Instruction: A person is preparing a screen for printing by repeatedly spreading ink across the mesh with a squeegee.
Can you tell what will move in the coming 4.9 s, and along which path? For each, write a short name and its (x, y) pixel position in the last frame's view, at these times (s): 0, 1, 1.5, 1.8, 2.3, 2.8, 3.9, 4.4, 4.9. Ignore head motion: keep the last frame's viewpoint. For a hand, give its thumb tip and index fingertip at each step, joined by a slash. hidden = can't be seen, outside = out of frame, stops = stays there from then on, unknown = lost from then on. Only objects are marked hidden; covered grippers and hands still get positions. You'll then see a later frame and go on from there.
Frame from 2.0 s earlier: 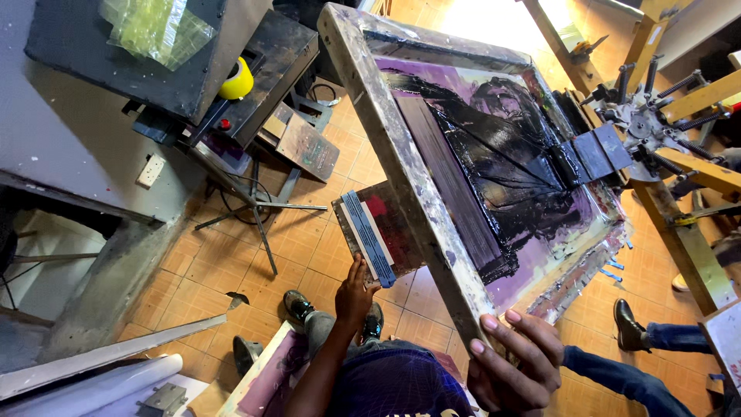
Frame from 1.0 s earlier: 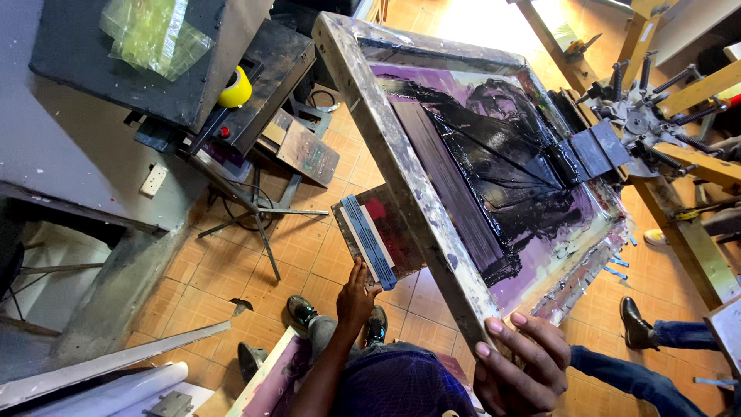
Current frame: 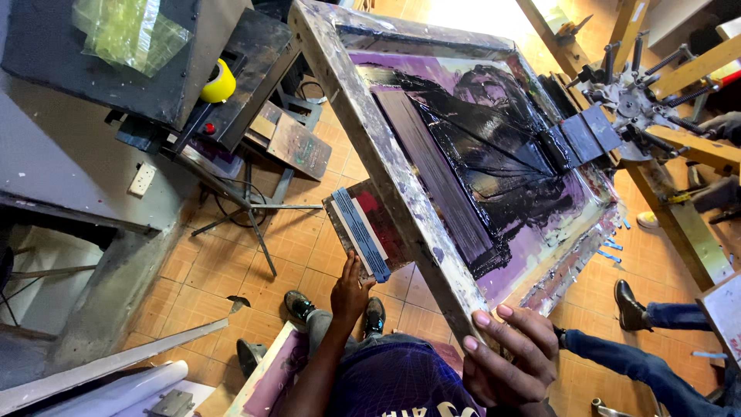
ink-stained printing screen frame: (465, 166) (463, 165) (462, 161) (462, 164) (458, 161) (453, 161) (478, 170) stops
platen board with blue straps: (368, 229) (360, 230) (359, 225) (352, 187) (326, 123) (326, 123) (370, 243) (374, 258) (372, 241)
left hand: (374, 282)/(357, 257) (376, 285)/(359, 258) (371, 279)/(354, 256) (337, 233)/(333, 211) (364, 273)/(355, 268) (363, 259)/(363, 255) (384, 282)/(356, 248) (380, 282)/(356, 247) (370, 272)/(354, 243)

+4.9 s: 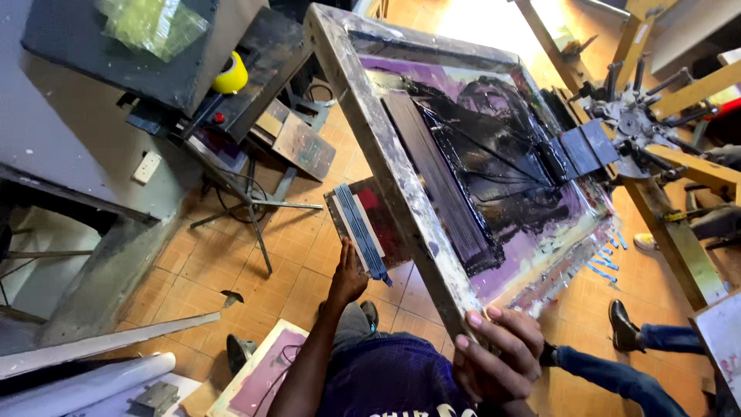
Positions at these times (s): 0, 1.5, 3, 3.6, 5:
ink-stained printing screen frame: (472, 171) (463, 161) (454, 160) (456, 166) (433, 184)
platen board with blue straps: (368, 227) (339, 188) (327, 188) (336, 197) (314, 199)
left hand: (366, 272)/(352, 242) (368, 273)/(358, 248) (364, 277)/(362, 256) (366, 278)/(360, 250) (363, 276)/(357, 258)
right hand: (465, 341)/(462, 342) (456, 351)/(456, 344) (449, 344)/(448, 338) (446, 342)/(442, 333) (390, 329)/(392, 330)

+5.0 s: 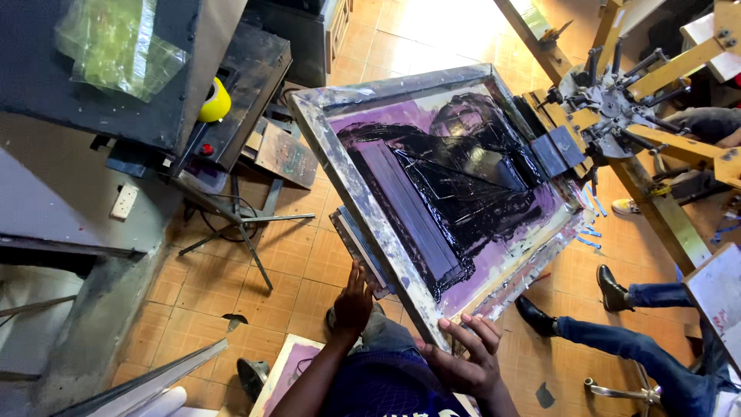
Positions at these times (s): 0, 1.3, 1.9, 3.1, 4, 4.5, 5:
ink-stained printing screen frame: (442, 195) (460, 201) (480, 182) (478, 177) (483, 168) stops
platen board with blue straps: (357, 249) (368, 245) (376, 239) (376, 231) outside stops
platen board with blue straps: (718, 301) (718, 301) (718, 301) (718, 301) (718, 301) (718, 301) (426, 318)
left hand: (372, 285)/(363, 268) (383, 293)/(358, 265) (378, 285)/(360, 263) (381, 281)/(357, 259) (350, 248)/(350, 249) (355, 291)/(351, 303) (385, 300)/(380, 298)
right hand: (419, 344)/(424, 347) (469, 365)/(474, 371) (494, 364)/(495, 365) (481, 351)/(482, 355) (482, 348)/(493, 354) (492, 348)/(494, 352) (485, 352)/(490, 355)

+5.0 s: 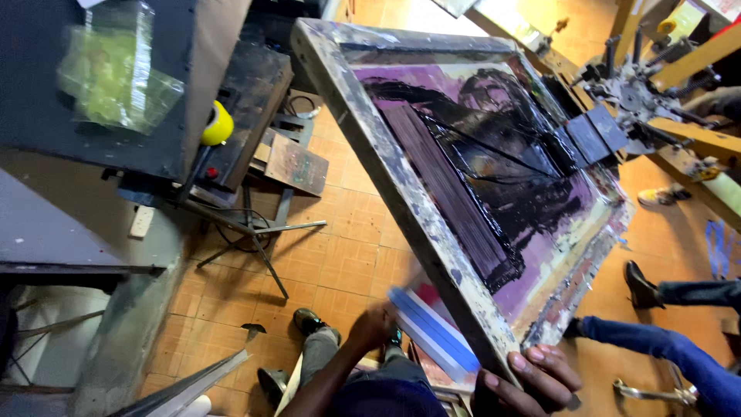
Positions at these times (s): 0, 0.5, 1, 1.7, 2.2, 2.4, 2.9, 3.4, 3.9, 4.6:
ink-stained printing screen frame: (475, 174) (449, 180) (426, 221) (420, 225) (417, 229) (414, 229) (408, 226) (408, 229) (413, 231) (417, 229)
small ink-covered squeegee: (588, 138) (588, 138) (588, 138) (473, 212) (315, 233) (309, 226) (345, 274) (392, 303) (482, 202) (509, 192)
platen board with blue straps: (438, 330) (376, 261) hidden hidden hidden hidden hidden hidden hidden hidden
left hand: (394, 312)/(390, 310) (365, 237)/(339, 224) (354, 307)/(374, 304) (364, 299)/(369, 306) (365, 302)/(371, 312) (362, 303)/(369, 317) (360, 301)/(367, 319) (361, 305)/(370, 320) (374, 321)/(379, 331) (376, 317)/(383, 334)
right hand: (487, 375)/(493, 379) (448, 365)/(446, 365) (390, 361)/(388, 358) (480, 198)/(494, 185) (338, 221)/(332, 212) (343, 215)/(330, 211) (369, 275)/(354, 274) (418, 303)/(406, 298) (499, 193)/(501, 178) (443, 268)/(435, 260)

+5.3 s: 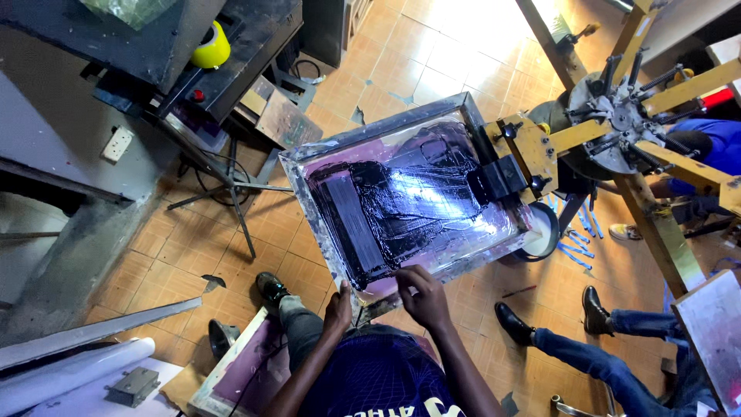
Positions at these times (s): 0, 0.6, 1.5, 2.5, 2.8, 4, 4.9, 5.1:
ink-stained printing screen frame: (405, 199) (403, 204) (470, 153) (482, 147) (481, 153) (471, 174) (466, 169) (465, 169)
platen board with blue straps: hidden hidden (358, 216) (360, 216) (360, 217) (348, 225) stops
left hand: (343, 278)/(347, 300) (350, 288)/(349, 306) (363, 264)/(358, 258) (351, 275)/(343, 249) (351, 275)/(344, 248) (357, 276)/(347, 252) stops
right hand: (399, 281)/(392, 275) (403, 286)/(396, 284) (479, 361)/(465, 346) (474, 366)/(499, 358) (483, 371)/(501, 365) (430, 330)/(435, 332) (430, 337)/(432, 339) (432, 335)/(439, 341)

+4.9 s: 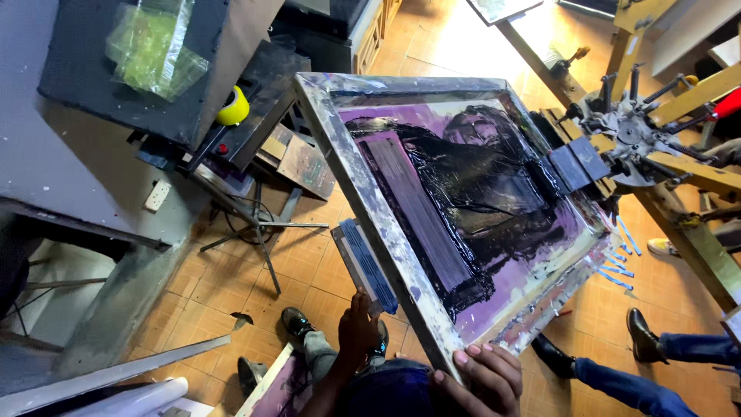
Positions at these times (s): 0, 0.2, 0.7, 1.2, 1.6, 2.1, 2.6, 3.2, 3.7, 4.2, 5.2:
right hand: (435, 372)/(437, 374) (437, 370)/(442, 376) (437, 366)/(443, 370) (438, 365)/(442, 369) (443, 370)/(444, 370) (449, 370)/(451, 371) (442, 361)/(441, 366) (444, 370)/(449, 370) (440, 368)/(441, 368) (431, 363)/(442, 358) (432, 359)/(436, 355)

